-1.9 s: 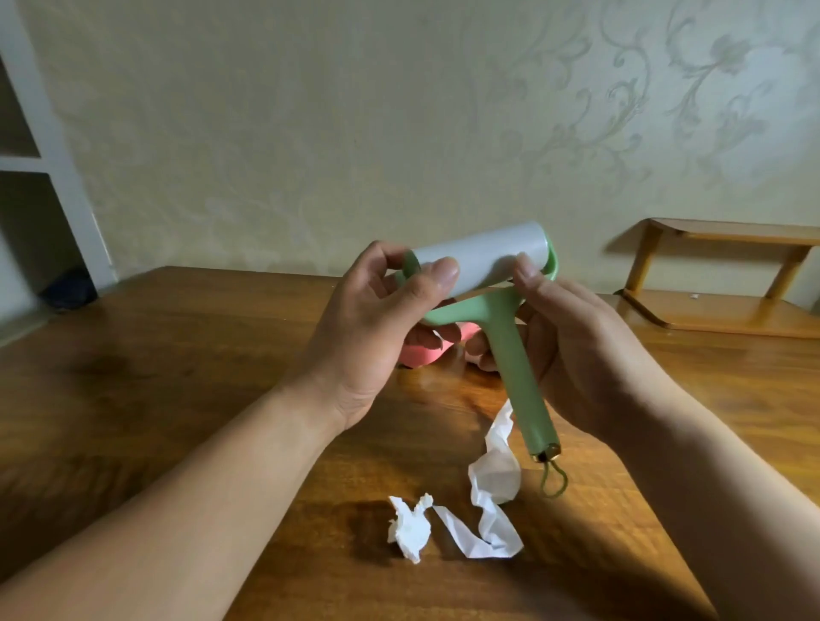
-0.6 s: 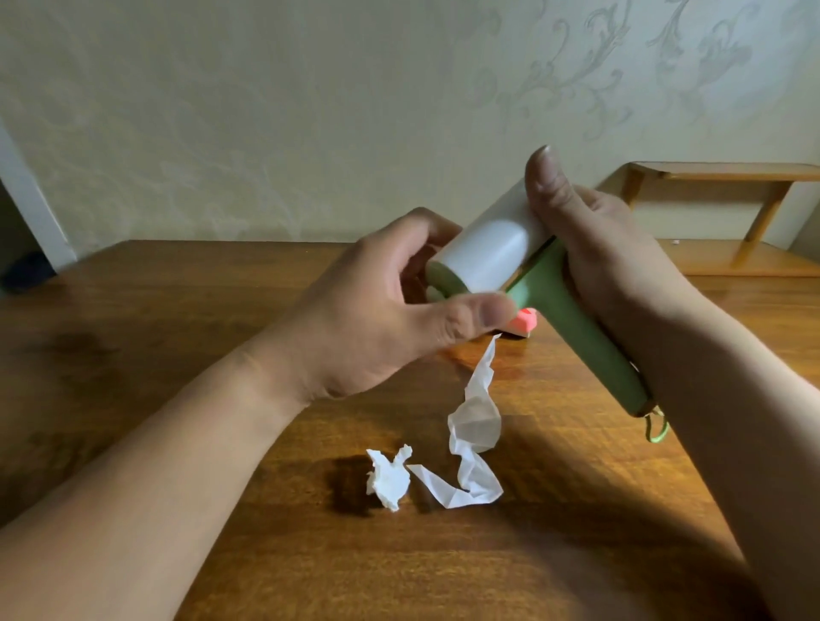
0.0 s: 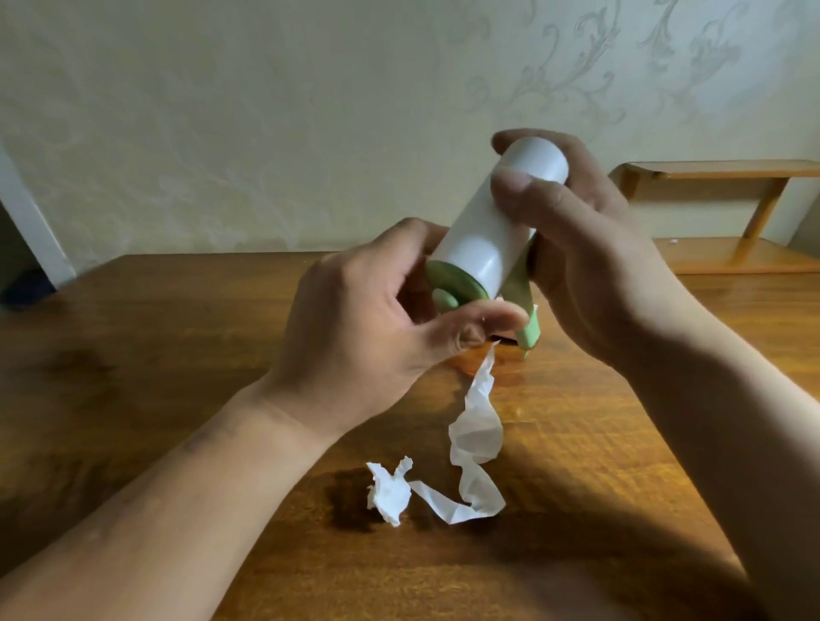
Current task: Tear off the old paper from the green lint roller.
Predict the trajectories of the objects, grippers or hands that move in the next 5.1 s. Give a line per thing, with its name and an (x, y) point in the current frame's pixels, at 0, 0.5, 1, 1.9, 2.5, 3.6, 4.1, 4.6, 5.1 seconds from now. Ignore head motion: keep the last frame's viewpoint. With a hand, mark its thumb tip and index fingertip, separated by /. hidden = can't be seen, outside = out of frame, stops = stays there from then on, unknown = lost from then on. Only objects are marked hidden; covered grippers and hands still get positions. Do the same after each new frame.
green lint roller: (497, 233) (513, 222) (512, 225) (503, 232) (494, 241) (489, 209) (451, 165) (457, 160) (463, 164)
left hand: (515, 308)/(454, 265) (463, 270)/(480, 233) (457, 290)/(482, 251) (469, 293)/(468, 254) (463, 294)/(470, 269) (453, 237)/(458, 235) (398, 197)/(429, 198) (403, 214)/(418, 178) (422, 230)/(425, 205)
right hand: (501, 178)/(492, 147) (514, 196)/(526, 128) (516, 193)/(520, 133) (486, 207)/(507, 142) (475, 220)/(498, 156) (489, 182)/(539, 121) (482, 184)/(495, 196) (500, 179)/(464, 200) (479, 204)/(451, 210)

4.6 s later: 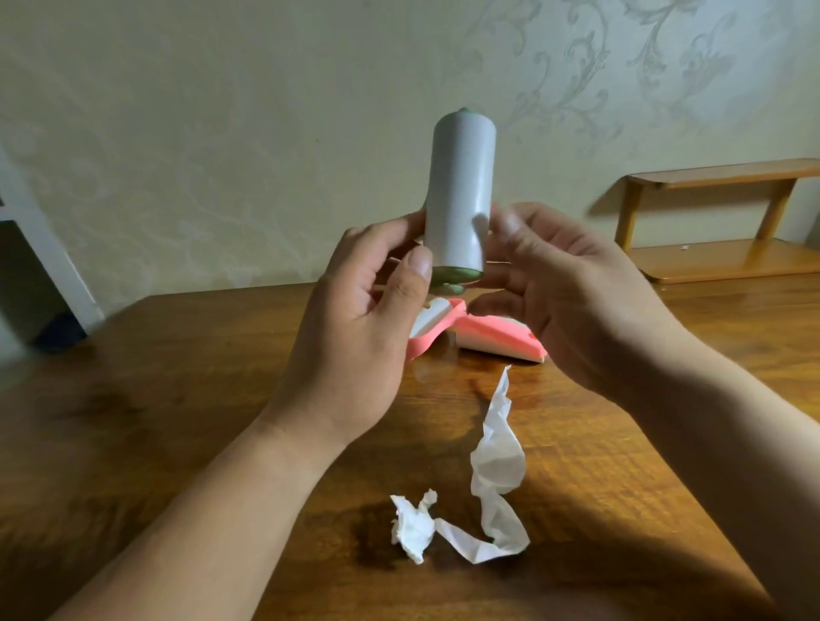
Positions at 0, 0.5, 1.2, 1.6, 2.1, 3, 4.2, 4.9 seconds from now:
green lint roller: (459, 198) (465, 204) (461, 206) (460, 205) (460, 216) (456, 213) (448, 205) (391, 229)
left hand: (411, 254)/(423, 217) (430, 269)/(431, 243) (422, 283)/(424, 240) (424, 278)/(424, 237) (420, 288)/(430, 247) (435, 287)/(425, 244) (446, 287)/(410, 218) (398, 231)/(359, 194)
right hand: (501, 215)/(468, 234) (483, 240)/(456, 244) (477, 235)/(459, 241) (472, 241)/(459, 240) (474, 247)/(459, 250) (479, 248)/(456, 256) (481, 247)/(436, 234) (501, 215)/(467, 188)

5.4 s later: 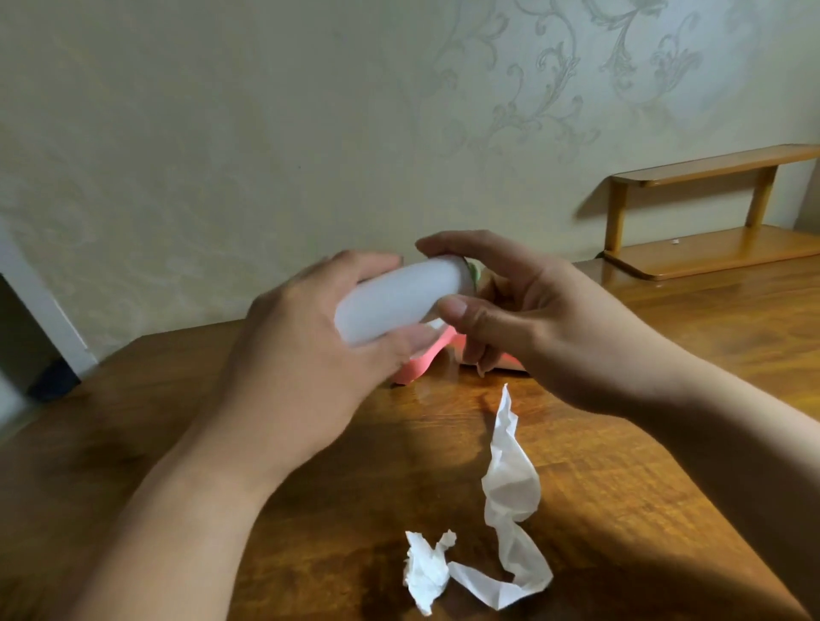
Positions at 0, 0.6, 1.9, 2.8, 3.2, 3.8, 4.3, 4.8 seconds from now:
green lint roller: (400, 297) (391, 283) (398, 286) (397, 281) (398, 281) (397, 314) (394, 289) (391, 291)
left hand: (439, 334)/(401, 240) (420, 315)/(372, 258) (420, 320)/(378, 255) (425, 314)/(376, 249) (427, 310)/(380, 247) (418, 320)/(406, 286) (432, 314)/(386, 208) (420, 334)/(384, 214)
right hand: (449, 304)/(426, 242) (484, 257)/(437, 217) (484, 255)/(438, 217) (490, 269)/(438, 209) (487, 279)/(440, 207) (451, 306)/(424, 235) (442, 302)/(447, 300) (446, 297)/(442, 302)

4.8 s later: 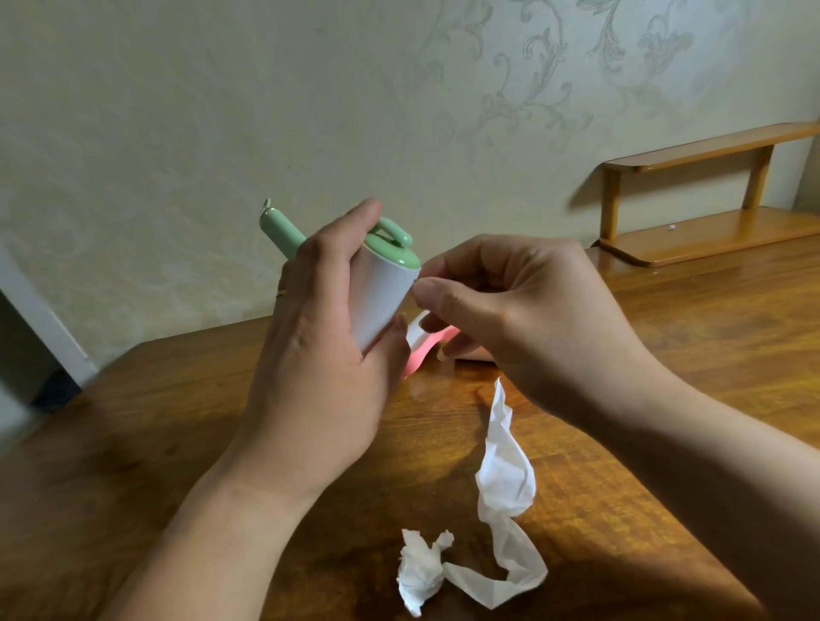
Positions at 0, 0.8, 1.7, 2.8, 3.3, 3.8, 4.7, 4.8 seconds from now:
green lint roller: (375, 288) (371, 286) (381, 294) (379, 295) (382, 296) (377, 311) (359, 308) (361, 314)
white lint roller sheet: hidden hidden hidden (427, 275) (423, 280) (423, 271) (400, 269) (413, 268)
left hand: (407, 330)/(365, 210) (409, 313)/(358, 200) (415, 329)/(380, 216) (422, 321)/(368, 212) (425, 327)/(380, 254) (412, 286)/(381, 260) (317, 237)/(357, 251) (351, 243)/(336, 251)
right hand: (431, 292)/(427, 297) (429, 297)/(430, 302) (430, 293)/(429, 303) (443, 297)/(442, 305) (434, 282)/(434, 300) (441, 278)/(431, 299) (445, 273)/(440, 288) (447, 273)/(443, 284)

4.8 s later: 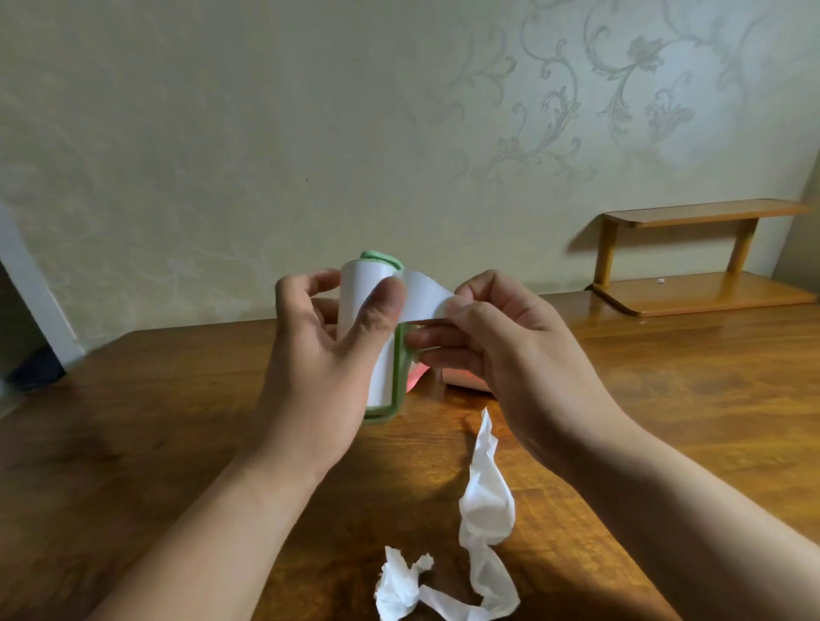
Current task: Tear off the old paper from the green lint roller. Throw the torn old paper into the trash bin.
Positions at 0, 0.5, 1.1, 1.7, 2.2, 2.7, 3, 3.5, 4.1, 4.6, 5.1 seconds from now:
green lint roller: (373, 335) (376, 346) (346, 338) (334, 333) (330, 340) (329, 339) (333, 342) (321, 340) (332, 369) (346, 391) (346, 391)
white lint roller sheet: (424, 297) (415, 314) (407, 319) (405, 318) (416, 330) (433, 330) (444, 335) (457, 329) (588, 388) (511, 496) (555, 549)
long twisted white paper strip: (486, 531) (486, 531) (486, 531) (486, 531) (486, 531) (486, 531) (486, 531) (486, 531) (486, 531) (486, 531) (493, 492)
small crumpled white paper wad: (398, 584) (398, 584) (398, 584) (398, 584) (398, 584) (398, 584) (398, 584) (398, 584) (398, 584) (398, 584) (471, 523)
left hand: (377, 273)/(354, 273) (349, 276)/(372, 301) (303, 269)/(340, 299) (297, 267)/(345, 300) (305, 289)/(335, 307) (305, 313)/(334, 311) (320, 296)/(344, 310) (285, 315)/(314, 319) (300, 326)/(299, 353) (355, 300)/(329, 294) (503, 516)/(501, 513)
right hand: (455, 305)/(450, 315) (472, 311)/(463, 321) (487, 309)/(477, 318) (498, 319)/(479, 317) (509, 314)/(490, 309) (534, 309)/(519, 304) (547, 297)/(542, 295) (567, 287)/(559, 282) (579, 262)/(578, 270) (454, 389)/(452, 383) (505, 454)/(481, 453)

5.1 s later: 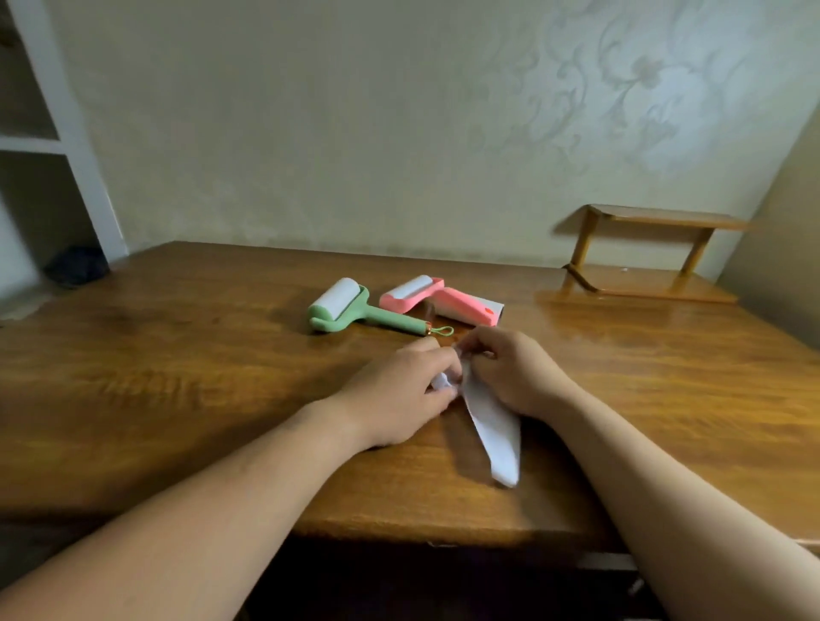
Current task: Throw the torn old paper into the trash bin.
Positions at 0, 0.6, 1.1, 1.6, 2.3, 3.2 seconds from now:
white lint roller sheet: (492, 420) (452, 381) (332, 357) outside outside outside
left hand: (462, 387)/(460, 385) (451, 307)/(448, 305) (334, 266)/(352, 315) outside outside outside
right hand: (470, 358)/(454, 356) (444, 334)/(428, 332) (351, 319)/(351, 345) outside outside outside

